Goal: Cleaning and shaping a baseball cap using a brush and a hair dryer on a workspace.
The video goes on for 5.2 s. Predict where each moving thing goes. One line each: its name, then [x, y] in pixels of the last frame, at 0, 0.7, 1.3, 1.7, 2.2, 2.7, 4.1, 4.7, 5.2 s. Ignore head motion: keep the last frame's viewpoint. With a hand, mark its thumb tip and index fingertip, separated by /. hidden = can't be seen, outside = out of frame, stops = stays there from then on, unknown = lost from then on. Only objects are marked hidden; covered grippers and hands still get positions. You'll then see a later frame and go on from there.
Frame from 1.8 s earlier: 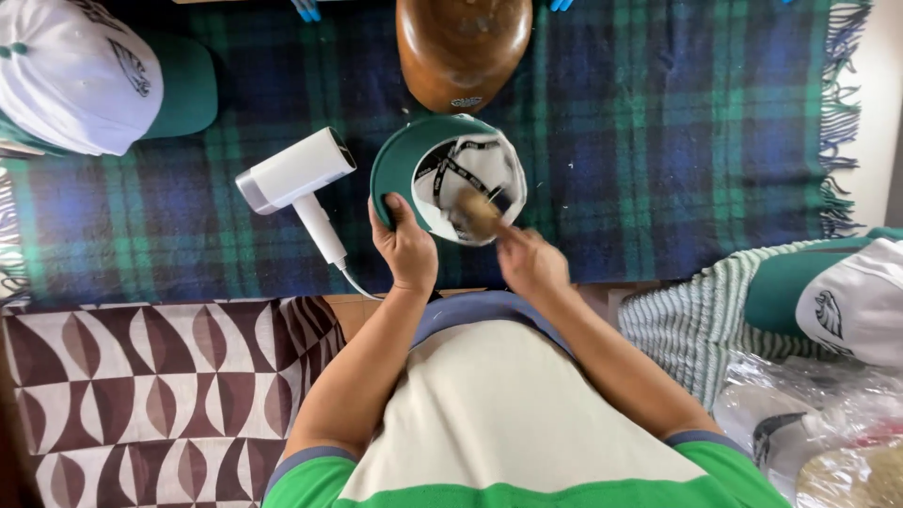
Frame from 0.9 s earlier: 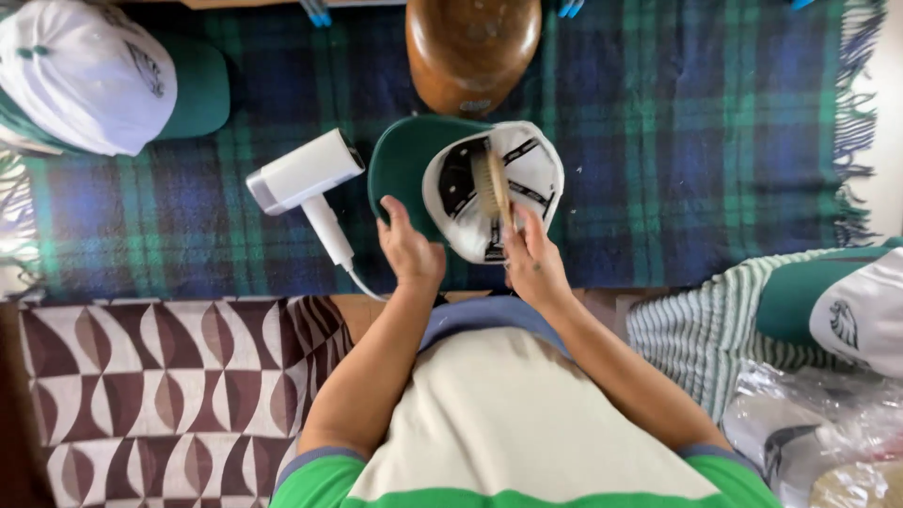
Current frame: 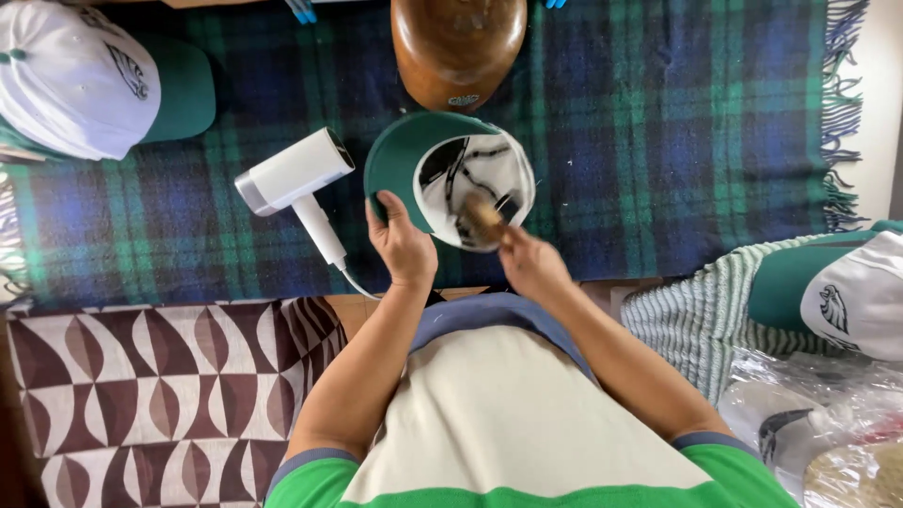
white baseball cap with green brim: [451, 178] [462, 175] [469, 199] [476, 182] [479, 187] [457, 171] [477, 155] [471, 164] [477, 157]
wooden bristle brush: [487, 223] [513, 195] [484, 198] [475, 244] [578, 101] [521, 135] [483, 188] [478, 237] [477, 223]
left hand: [382, 193]/[395, 188] [408, 177]/[401, 156] [462, 129]/[471, 116] [465, 123]/[478, 108] [476, 109]/[471, 85] [447, 135]/[446, 125] [454, 127]/[454, 124] [424, 144]/[428, 137] [455, 123]/[456, 118]
right hand: [503, 248]/[501, 229] [505, 245]/[500, 227] [506, 217]/[480, 187] [500, 261]/[480, 254] [539, 159]/[552, 145] [521, 182]/[534, 161] [507, 216]/[510, 216] [506, 246]/[499, 235] [509, 237]/[497, 235]

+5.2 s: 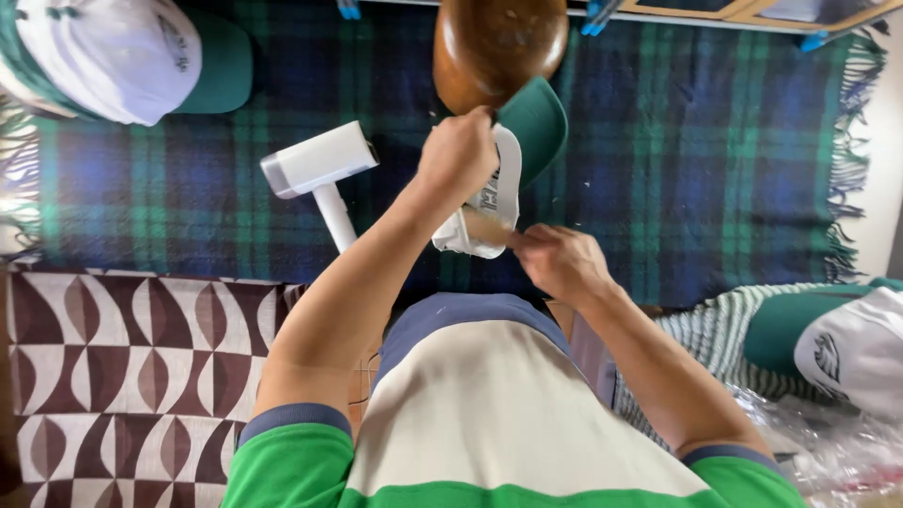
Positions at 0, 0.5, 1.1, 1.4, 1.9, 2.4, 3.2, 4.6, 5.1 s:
white baseball cap with green brim: [502, 167] [493, 183] [509, 166] [511, 174] [513, 172] [513, 176] [514, 173] [500, 190] [505, 182]
wooden bristle brush: [494, 230] [521, 176] [510, 228] [495, 229] [507, 200] [508, 200] [497, 234] [525, 207] [553, 168]
left hand: [485, 131]/[487, 126] [503, 130]/[493, 130] [494, 134]/[484, 138] [483, 142]/[481, 140] [492, 150]/[491, 146] [491, 150]/[490, 148] [490, 141]/[490, 139] [444, 196]/[442, 195] [446, 230]/[441, 218]
right hand: [523, 247]/[512, 244] [545, 201]/[546, 205] [535, 248]/[529, 247] [518, 252]/[519, 238] [530, 227]/[527, 224] [529, 225]/[526, 222] [518, 250]/[523, 254] [540, 240]/[539, 227] [550, 212]/[565, 190]

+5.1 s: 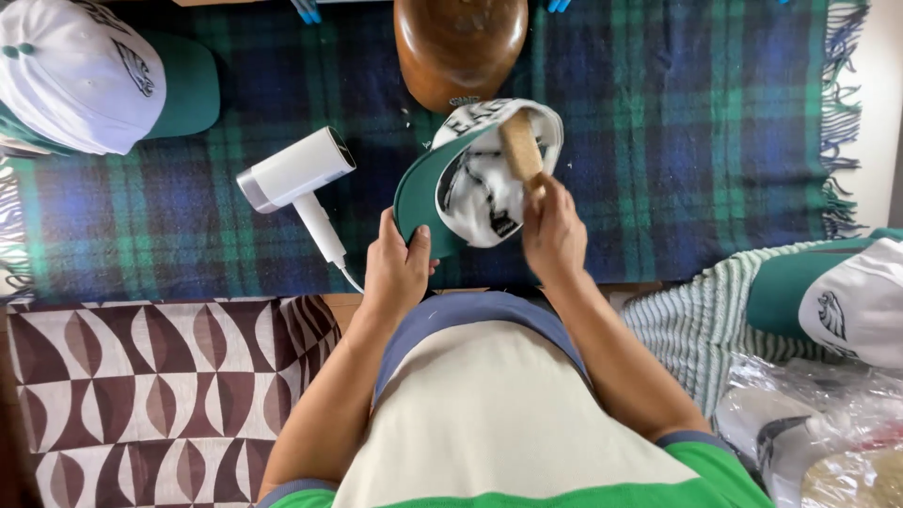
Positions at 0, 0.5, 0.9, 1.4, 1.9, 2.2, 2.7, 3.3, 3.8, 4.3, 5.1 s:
wooden bristle brush: [525, 155] [468, 193] [470, 190] [516, 174] [482, 177] [503, 168] [458, 208] [467, 210] [549, 131] [593, 76] [468, 220]
left hand: [422, 230]/[416, 219] [424, 231]/[416, 216] [421, 233]/[415, 216] [412, 225]/[407, 213] [412, 229]/[408, 221] [412, 233]/[410, 228] [413, 239]/[412, 230] [415, 232]/[412, 224] [409, 184]/[408, 168] [461, 208]/[424, 156] [420, 177]/[421, 154]
right hand: [528, 200]/[540, 176] [483, 233]/[481, 214] [482, 224]/[484, 214] [523, 205]/[528, 191] [498, 220]/[498, 196] [511, 208]/[517, 186] [473, 244]/[472, 224] [492, 253]/[493, 241] [532, 177]/[544, 155] [523, 132]/[542, 136] [489, 256]/[487, 227]

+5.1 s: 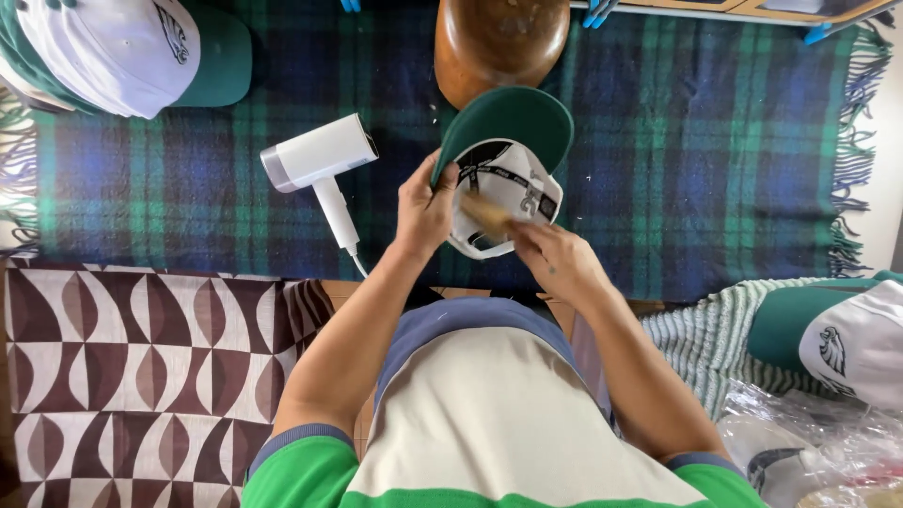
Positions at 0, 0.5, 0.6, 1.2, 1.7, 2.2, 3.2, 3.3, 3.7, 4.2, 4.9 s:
white baseball cap with green brim: [505, 169] [497, 158] [497, 147] [498, 146] [503, 148] [499, 160] [479, 155] [489, 176] [515, 236] [534, 213] [501, 204]
wooden bristle brush: [492, 217] [490, 253] [506, 222] [495, 233] [488, 200] [505, 172] [602, 159] [582, 154] [527, 159] [470, 208] [553, 128]
left hand: [451, 169]/[455, 146] [453, 127]/[455, 110] [459, 125]/[464, 114] [475, 105]/[473, 102] [478, 112]/[475, 111] [482, 126]/[475, 121] [423, 162]/[424, 155] [437, 193]/[431, 180] [472, 242]/[472, 224] [476, 227]/[470, 212] [471, 235]/[448, 201]
right hand: [510, 255]/[509, 226] [514, 269]/[500, 252] [533, 252]/[530, 241] [502, 249]/[512, 240] [507, 219]/[508, 221] [533, 211]/[536, 205] [607, 207]/[597, 195] [584, 199]/[590, 187] [534, 195]/[545, 197] [495, 236]/[507, 236] [548, 164]/[560, 159]

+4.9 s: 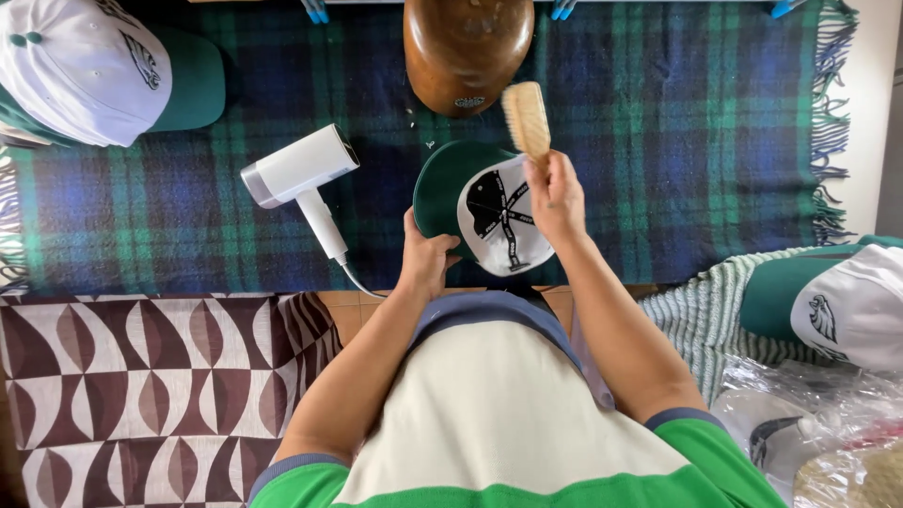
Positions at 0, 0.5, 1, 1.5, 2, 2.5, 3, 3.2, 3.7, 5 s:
white baseball cap with green brim: [485, 206] [498, 192] [488, 193] [483, 158] [467, 169] [479, 172] [469, 188] [476, 190] stops
wooden bristle brush: [529, 127] [455, 187] [495, 142] [479, 257] [531, 194] [474, 196] [507, 188] [476, 212] [513, 179] [514, 117]
left hand: [458, 239]/[433, 207] [444, 212]/[442, 185] [443, 222]/[437, 192] [401, 165]/[413, 163] [406, 192]/[402, 185] [418, 203]/[419, 196] [402, 206]/[404, 204] [412, 208]/[415, 212] [410, 214]/[412, 215] [455, 152]/[444, 157]
right hand: [527, 163]/[539, 157] [470, 222]/[484, 212] [506, 175]/[514, 160] [506, 268]/[510, 248] [555, 223]/[552, 201] [484, 218]/[482, 203] [522, 216]/[521, 202] [496, 242]/[490, 229] [517, 220]/[525, 201] [504, 166]/[518, 130]

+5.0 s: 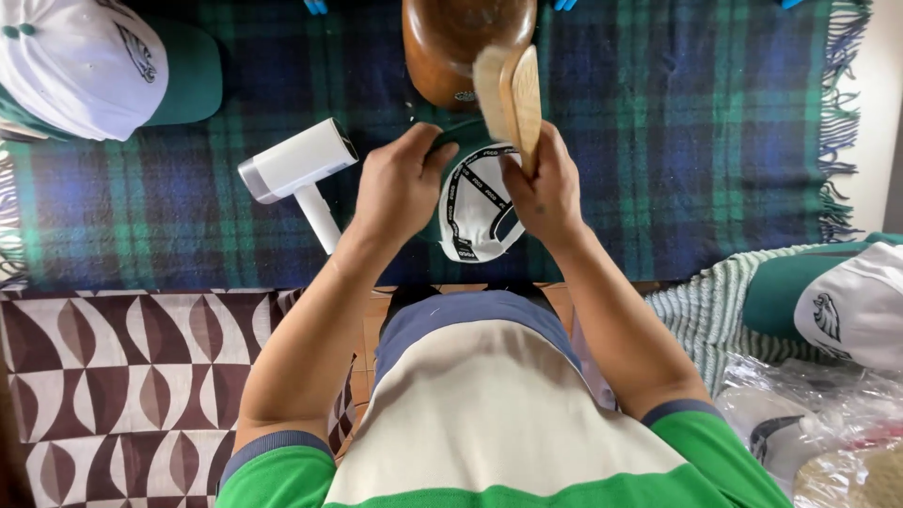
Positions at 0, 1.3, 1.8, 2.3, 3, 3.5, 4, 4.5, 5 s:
white baseball cap with green brim: [476, 190] [458, 153] [485, 159] [487, 149] [464, 153] [458, 173] [479, 180] [472, 96] [478, 37]
wooden bristle brush: [516, 110] [484, 216] [497, 166] [471, 236] [485, 233] [566, 180] [558, 233] stops
left hand: [456, 146]/[445, 151] [411, 150]/[412, 144] [479, 103]/[480, 107] [479, 89]/[469, 103] [416, 107]/[407, 96] [403, 163]/[404, 148] [422, 261]/[461, 255] [379, 73]/[373, 22] outside
right hand: [506, 160]/[521, 123] [492, 240]/[492, 216] [512, 186]/[498, 160] [483, 251]/[468, 228] [523, 250]/[508, 232] [552, 206]/[570, 196] [553, 150]/[544, 116] [558, 53]/[553, 39] outside

